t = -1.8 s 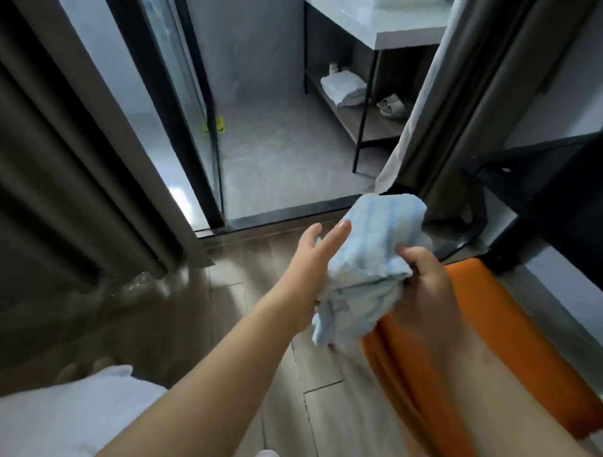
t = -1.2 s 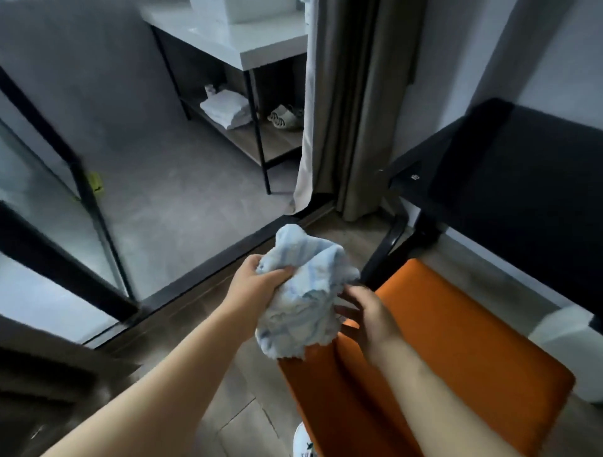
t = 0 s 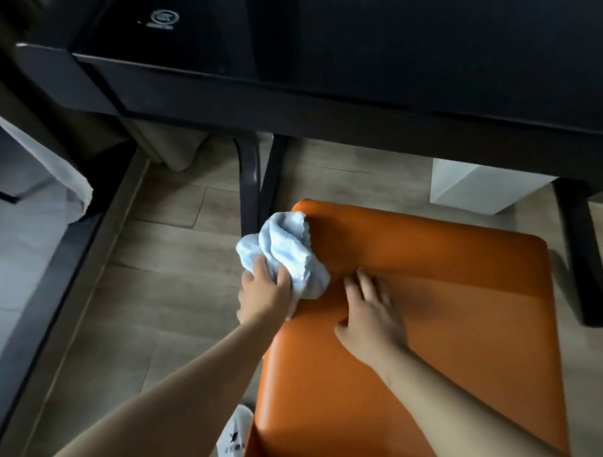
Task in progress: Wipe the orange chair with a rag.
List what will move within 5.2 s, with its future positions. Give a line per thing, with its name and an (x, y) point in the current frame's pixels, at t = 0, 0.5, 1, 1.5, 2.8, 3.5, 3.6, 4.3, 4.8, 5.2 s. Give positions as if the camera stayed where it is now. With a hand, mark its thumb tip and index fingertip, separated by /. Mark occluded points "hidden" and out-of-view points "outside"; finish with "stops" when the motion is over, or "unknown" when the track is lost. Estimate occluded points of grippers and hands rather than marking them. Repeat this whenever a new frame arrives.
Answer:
light blue striped rag: (285, 256) (282, 290) (285, 276) (298, 239) (351, 214) (267, 401) (270, 405) outside hidden hidden
left hand: (278, 267)/(266, 256) (293, 291)/(262, 270) (303, 269)/(285, 270) (311, 237)/(293, 233) (433, 248)/(430, 218) (285, 393)/(253, 373) (282, 401)/(252, 385) outside unknown
right hand: (334, 314)/(345, 268) (323, 317)/(345, 266) (323, 320)/(344, 268) (328, 321)/(343, 268) (417, 289)/(414, 277) (349, 341)/(354, 314) (344, 364)/(347, 338) outside outside unknown

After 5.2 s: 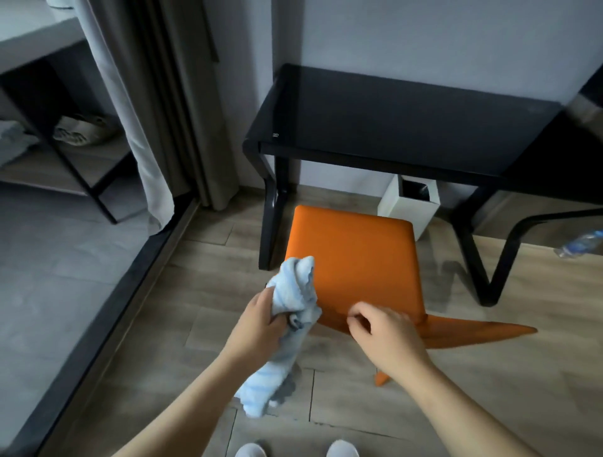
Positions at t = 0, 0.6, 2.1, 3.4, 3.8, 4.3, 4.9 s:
light blue striped rag: (287, 330) (345, 345) (365, 373) (535, 359) (539, 356) (515, 363) (346, 365)
left hand: (281, 313)/(290, 303) (395, 367)/(393, 326) (328, 334)/(335, 313) (396, 338)/(399, 325) (398, 335)/(398, 319) (391, 350)/(397, 339) (300, 350)/(296, 311)
right hand: (348, 310)/(343, 308) (444, 373)/(445, 336) (360, 326)/(349, 319) (547, 332)/(521, 325) (545, 332)/(522, 331) (549, 338)/(552, 346) (360, 350)/(356, 340)

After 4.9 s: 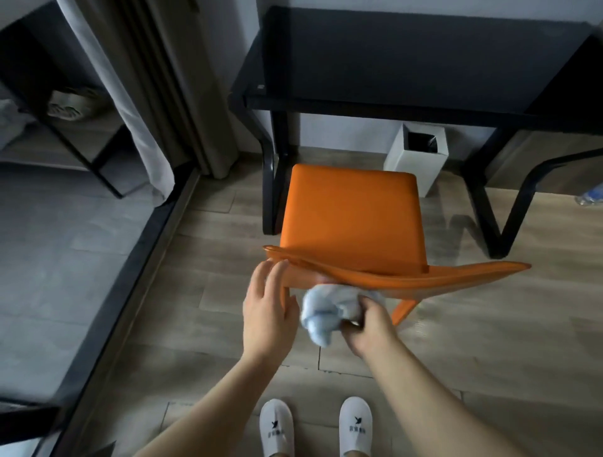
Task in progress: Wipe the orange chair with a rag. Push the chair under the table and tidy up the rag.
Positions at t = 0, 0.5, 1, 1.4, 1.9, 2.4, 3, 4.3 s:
light blue striped rag: (334, 309) (371, 312) (299, 295) (290, 295) (361, 300) (396, 308) (449, 305) (546, 335)
left hand: (286, 295)/(280, 259) (245, 315)/(244, 314) (272, 278)/(286, 275) (292, 290)/(301, 289) (354, 290)/(361, 286) (388, 301)/(395, 298) (434, 300)/(446, 293) (459, 283)/(451, 254)
right hand: (349, 295)/(344, 286) (384, 301)/(382, 295) (319, 293)/(319, 285) (311, 292)/(310, 283) (379, 291)/(364, 282) (413, 298)/(405, 288) (470, 299)/(455, 284) (588, 288)/outside

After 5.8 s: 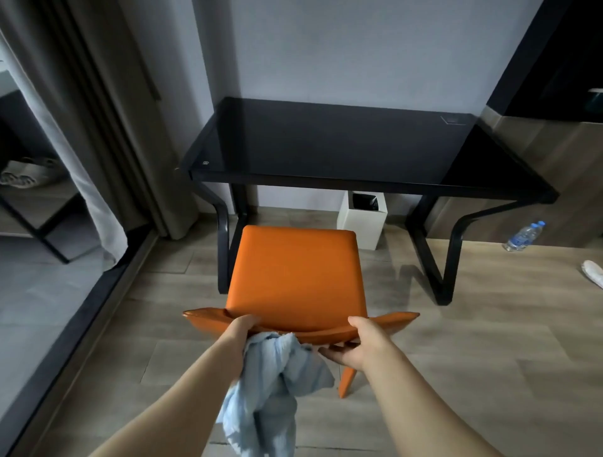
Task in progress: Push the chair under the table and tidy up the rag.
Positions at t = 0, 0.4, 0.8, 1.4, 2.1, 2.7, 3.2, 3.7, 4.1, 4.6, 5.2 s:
light blue striped rag: (269, 386) (278, 385) (262, 362) (250, 279) (269, 236) (279, 218) (269, 222) (272, 220) (252, 188) (303, 164) (508, 186)
orange chair: (297, 297) (300, 296) (296, 281) (276, 228) (284, 194) (295, 176) (294, 171) (295, 161) stops
left hand: (267, 321)/(267, 329) (243, 304)/(240, 322) (233, 298)/(216, 302) (232, 232)/(219, 234) (251, 197)/(239, 202) (260, 182)/(249, 191) (256, 182)/(247, 194) (265, 183)/(251, 190) (245, 152)/(253, 165) (295, 121)/(303, 127) (541, 125)/(535, 127)
right hand: (339, 318)/(343, 327) (338, 320)/(347, 319) (325, 303)/(337, 299) (303, 243)/(310, 243) (313, 204)/(318, 209) (318, 189)/(324, 191) (315, 187)/(318, 193) (302, 195)/(297, 211) (278, 154)/(273, 152) (334, 126)/(333, 119) (524, 167)/(544, 135)

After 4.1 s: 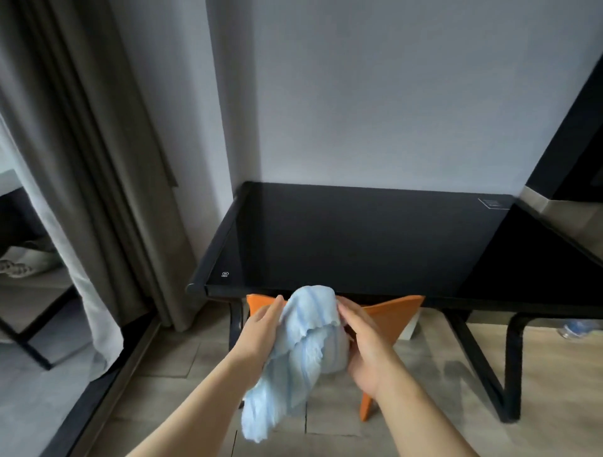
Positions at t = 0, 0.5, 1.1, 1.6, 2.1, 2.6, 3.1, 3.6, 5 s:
light blue striped rag: (297, 353) (383, 343) outside outside outside outside outside outside outside
left hand: (286, 298)/(295, 310) (365, 273)/(375, 280) outside outside outside outside outside outside outside
right hand: (333, 304)/(325, 298) (425, 286)/(426, 281) outside outside outside outside outside outside outside

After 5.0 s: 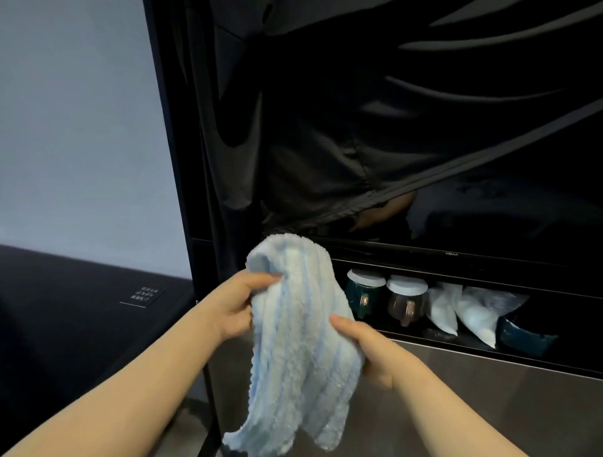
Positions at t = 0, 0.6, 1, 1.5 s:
light blue striped rag: (297, 344) (287, 383) (288, 356) (281, 326)
left hand: (283, 278)/(292, 273) (271, 375)/(270, 327) (241, 271)/(265, 303) (271, 294)/(276, 313)
right hand: (322, 317)/(312, 327) (321, 369)/(322, 333) (329, 296)/(312, 307) (293, 331)/(295, 322)

